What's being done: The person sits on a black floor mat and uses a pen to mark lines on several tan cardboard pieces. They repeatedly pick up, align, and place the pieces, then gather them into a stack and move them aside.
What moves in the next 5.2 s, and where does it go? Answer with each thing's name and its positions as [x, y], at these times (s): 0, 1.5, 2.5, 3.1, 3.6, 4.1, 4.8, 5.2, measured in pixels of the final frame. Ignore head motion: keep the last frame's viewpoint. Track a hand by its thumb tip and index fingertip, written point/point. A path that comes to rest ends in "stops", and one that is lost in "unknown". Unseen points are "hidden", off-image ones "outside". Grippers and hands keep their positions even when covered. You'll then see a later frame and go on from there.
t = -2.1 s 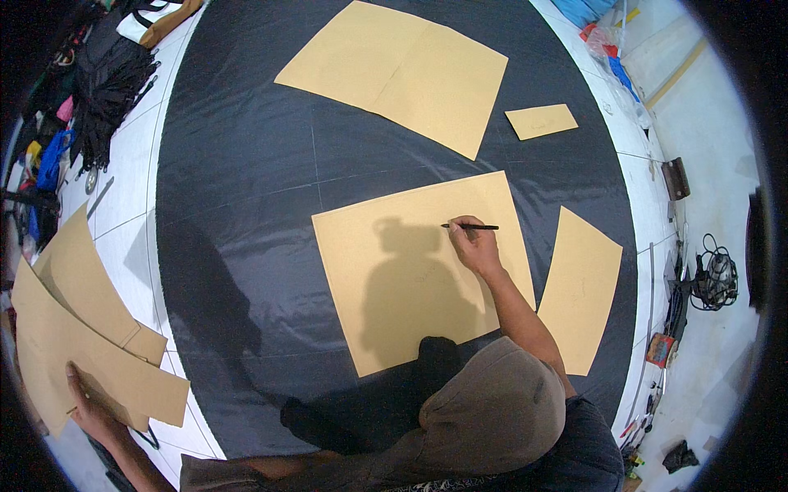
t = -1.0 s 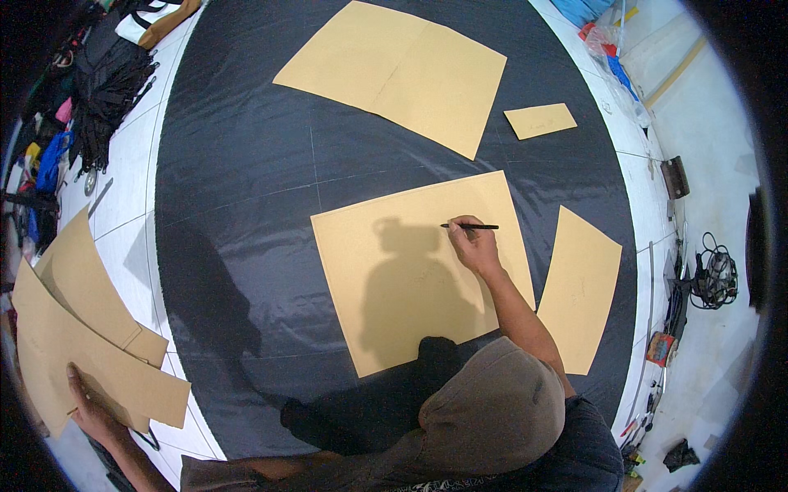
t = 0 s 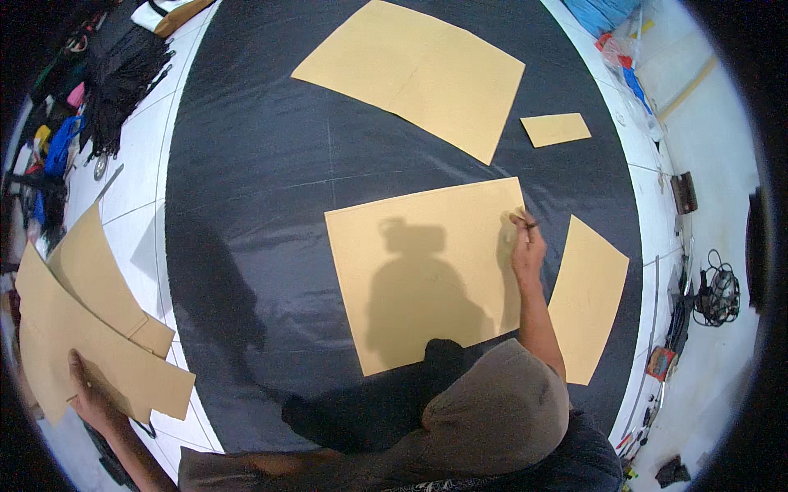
large rectangular tan cardboard sheet: [430, 271] [426, 269] [296, 276] [275, 273] [275, 272] [274, 270] [337, 269] [378, 273]
stack of tan cardboard pattern pieces: [92, 328] [90, 353] [94, 349] [95, 354] [95, 353] [96, 354] [97, 344] [94, 345]
black pen: [523, 219] [457, 284] [355, 292] [329, 286] [331, 284] [330, 284] [409, 281] [452, 295]
left hand: [74, 362]/[75, 354] [74, 379]/[73, 368] [76, 378]/[77, 369] [79, 382]/[83, 374] [80, 383]/[84, 373] [78, 384]/[82, 375] [76, 377]/[78, 367] [71, 368]/[81, 361]
right hand: [519, 223]/[516, 214] [448, 298]/[465, 260] [356, 302]/[360, 268] [333, 298]/[333, 264] [333, 296]/[334, 262] [333, 297]/[333, 262] [412, 296]/[411, 262] [452, 312]/[456, 279]

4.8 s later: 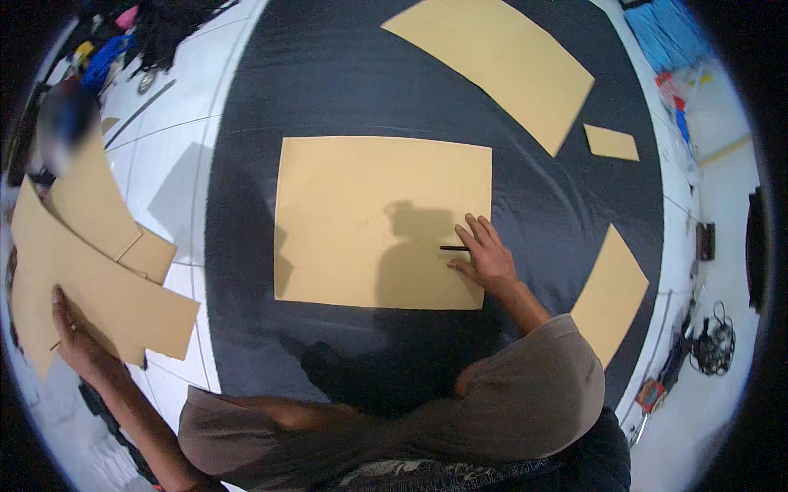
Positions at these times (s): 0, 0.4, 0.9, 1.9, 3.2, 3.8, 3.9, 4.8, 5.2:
large rectangular tan cardboard sheet: [383, 221] [424, 234] [416, 233] [423, 239] outside outside [161, 477] [112, 458] [108, 450]
stack of tan cardboard pattern pieces: [94, 261] [89, 261] [80, 272] [119, 232] hidden hidden hidden hidden hidden
black pen: [456, 248] [494, 273] [516, 228] [531, 269] outside outside outside [105, 471] [102, 457]
left hand: [60, 298]/[65, 287] [56, 287]/[70, 281] [55, 301]/[52, 292] [125, 288]/[117, 284] unknown
right hand: [455, 265]/[461, 229] [490, 290]/[500, 257] [514, 230]/[510, 225] [511, 277]/[524, 283] outside outside outside [96, 465]/[106, 470] [92, 450]/[101, 455]

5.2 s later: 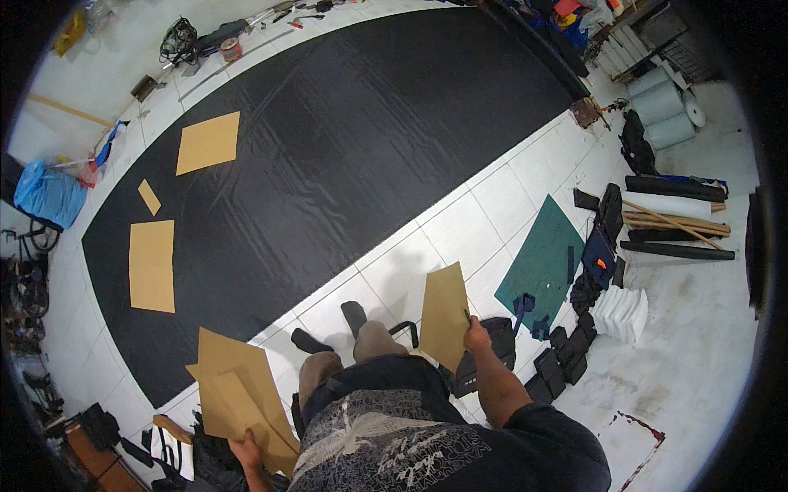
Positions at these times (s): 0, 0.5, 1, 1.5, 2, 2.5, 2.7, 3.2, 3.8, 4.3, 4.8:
large rectangular tan cardboard sheet: [445, 315] [431, 306] [431, 302] [419, 294] [417, 283] [410, 282] [409, 285] [378, 278] [319, 279] [313, 300] [320, 303]
stack of tan cardboard pattern pieces: [241, 396] [241, 398] [249, 401] [256, 408] [263, 415] [264, 417] [266, 418] [263, 416] [257, 428] [236, 434] [231, 427]
black pen: [469, 319] [463, 310] [461, 303] [451, 290] [449, 277] [444, 274] [443, 276] [418, 271] [361, 271] [361, 302] [364, 312]
left hand: [248, 432]/[235, 425] [250, 433]/[238, 426] [259, 434]/[246, 427] [269, 440]/[259, 435] [283, 445]/[269, 440] [284, 445]/[273, 440] [284, 445]/[273, 440] [283, 445]/[273, 440] [278, 453]/[270, 448] [249, 458]/[240, 452] [239, 456]/[231, 449]
right hand: [468, 329]/[471, 321] [463, 321]/[466, 314] [461, 314]/[464, 305] [451, 300]/[453, 293] [449, 286]/[449, 276] [444, 282]/[444, 276] [444, 285]/[444, 277] [417, 279]/[416, 270] [361, 280]/[359, 271] [352, 313]/[355, 306] [355, 320]/[358, 314]

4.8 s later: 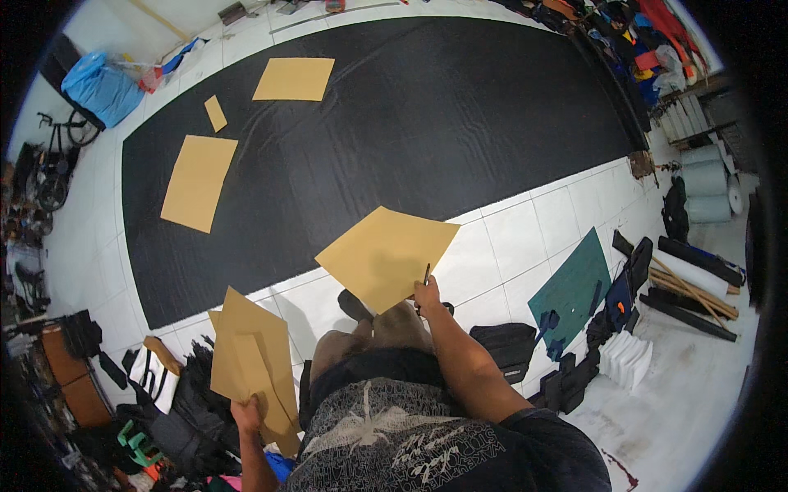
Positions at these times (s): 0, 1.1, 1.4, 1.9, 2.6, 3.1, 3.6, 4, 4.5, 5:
large rectangular tan cardboard sheet: [384, 256] [504, 219] [507, 220] [537, 208] [593, 190] [598, 209] stops
stack of tan cardboard pattern pieces: [252, 363] [289, 295] [343, 270] [414, 216] [488, 150] [526, 199] [548, 253] [551, 257] stops
black pen: [426, 276] [521, 257] [525, 252] [554, 245] [605, 224] [614, 236] [621, 225] [620, 219] stops
left hand: [253, 397]/[244, 388] [280, 327]/[273, 315] [335, 307]/[326, 290] [405, 244]/[394, 233] [484, 162]/[474, 150] [534, 226]/[524, 216] [559, 273]/[547, 270] [564, 279]/[551, 278] stops
right hand: [415, 281]/[419, 277] [512, 255]/[516, 254] [517, 252]/[519, 252] [548, 242]/[548, 242] [601, 219]/[600, 222] [609, 235]/[609, 233] [617, 226]/[617, 221] stops

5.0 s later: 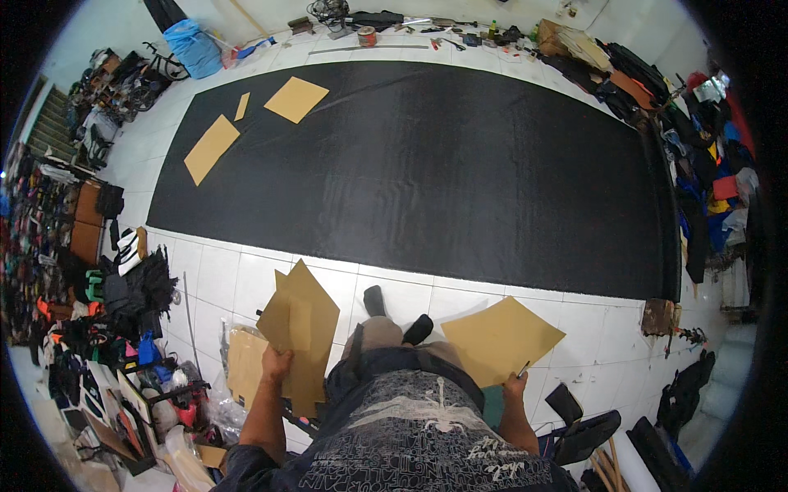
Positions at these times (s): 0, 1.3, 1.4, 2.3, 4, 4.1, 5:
large rectangular tan cardboard sheet: [500, 341] [494, 340] [494, 339] [498, 339] [490, 336] [487, 337] [501, 293]
black pen: [522, 369] [517, 371] [516, 370] [520, 370] [515, 362] [514, 361] [528, 333]
right hand: [513, 369]/[517, 366] [507, 373]/[513, 368] [507, 372]/[512, 368] [510, 372]/[517, 368] [507, 366]/[514, 361] [506, 366]/[512, 360] [516, 334]/[522, 330]

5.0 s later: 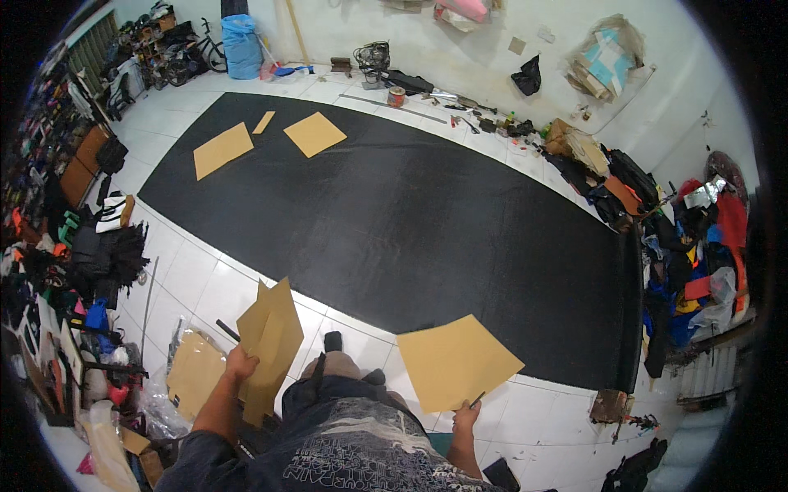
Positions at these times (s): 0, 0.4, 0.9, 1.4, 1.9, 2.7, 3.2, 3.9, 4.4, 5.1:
large rectangular tan cardboard sheet: [456, 362] [424, 323] [392, 313] [363, 273] [325, 217] [272, 161] [254, 144] [274, 170] stops
stack of tan cardboard pattern pieces: [270, 339] [254, 332] [220, 335] [185, 315] [170, 268] [155, 196] [168, 146] [222, 143] [236, 165] [233, 166]
black pen: [475, 401] [459, 368] [435, 343] [401, 304] [351, 234] [283, 177] [267, 156] [293, 180] [302, 177] [286, 174]
left hand: [254, 360]/[250, 344] [239, 354]/[234, 339] [211, 353]/[206, 345] [175, 329]/[171, 322] [192, 268]/[192, 267] [169, 188]/[171, 186] [164, 146]/[166, 144] [209, 148]/[208, 147] [221, 170]/[223, 168] [219, 174]/[221, 171]
right hand: [464, 401]/[470, 398] [448, 367]/[451, 366] [423, 344]/[428, 341] [387, 305]/[391, 303] [342, 234]/[351, 236] [275, 177]/[280, 178] [259, 155]/[262, 158] [288, 180]/[293, 183] [297, 176]/[299, 181] [283, 173]/[285, 174]

